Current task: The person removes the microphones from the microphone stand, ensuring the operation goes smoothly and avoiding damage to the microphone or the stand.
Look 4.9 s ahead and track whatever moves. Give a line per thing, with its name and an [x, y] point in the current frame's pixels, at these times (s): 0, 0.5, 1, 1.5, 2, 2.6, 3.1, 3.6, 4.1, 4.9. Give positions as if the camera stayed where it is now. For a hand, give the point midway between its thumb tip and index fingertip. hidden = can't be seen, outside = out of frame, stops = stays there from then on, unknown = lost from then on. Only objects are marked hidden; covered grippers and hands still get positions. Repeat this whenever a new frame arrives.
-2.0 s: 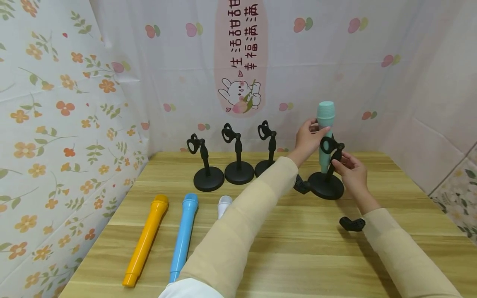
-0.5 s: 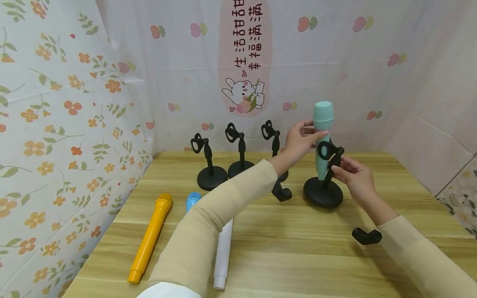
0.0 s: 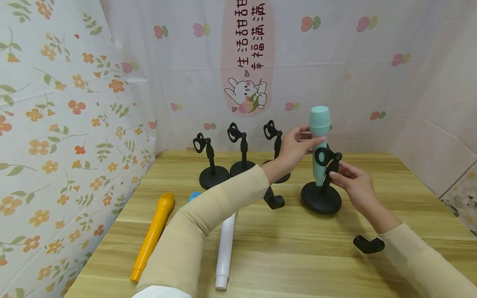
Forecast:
mint green microphone: [320, 145] [314, 150] [314, 156] [313, 161] [313, 166] stops
black microphone stand: [326, 182] [323, 188] [322, 195] [322, 201] stops
left hand: [323, 132] [317, 138] [317, 144] [316, 150] [315, 155] stops
right hand: [337, 167] [332, 172] [331, 179] [332, 185] [331, 189] stops

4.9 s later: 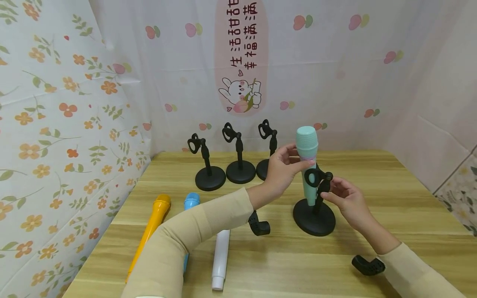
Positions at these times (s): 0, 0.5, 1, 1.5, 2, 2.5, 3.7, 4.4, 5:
mint green microphone: [309, 165] [309, 164] [308, 160] [306, 158] [306, 155] [305, 154] [301, 152] [298, 152] [292, 150]
left hand: [311, 153] [312, 152] [310, 149] [307, 145] [306, 142] [306, 140] [300, 139] [297, 139] [288, 137]

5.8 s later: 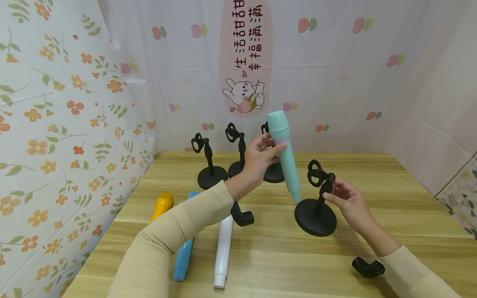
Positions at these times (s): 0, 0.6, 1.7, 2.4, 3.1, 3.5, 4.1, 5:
mint green microphone: [286, 156] [285, 164] [279, 188] [277, 203] [277, 215] [276, 222] [275, 230] [273, 236]
black microphone stand: [320, 203] [320, 202] [324, 191] [327, 178] [326, 166] [322, 163] [320, 160] [316, 158]
left hand: [285, 139] [285, 144] [282, 167] [280, 180] [280, 191] [279, 198] [278, 206] [277, 213]
right hand: [328, 188] [328, 189] [333, 179] [337, 166] [335, 151] [330, 146] [327, 144] [322, 143]

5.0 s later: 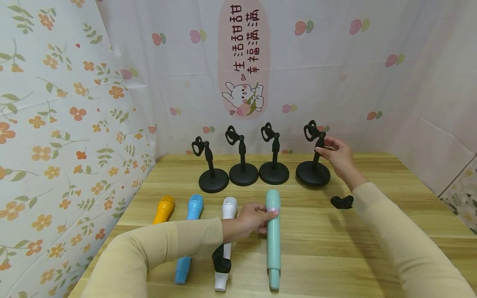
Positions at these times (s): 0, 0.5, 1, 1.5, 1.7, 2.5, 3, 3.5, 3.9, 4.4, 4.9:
left hand: [277, 215] [276, 216] [275, 217] [277, 218] [277, 219] [277, 219] [275, 214] [275, 214] [274, 213] [271, 207] [269, 200]

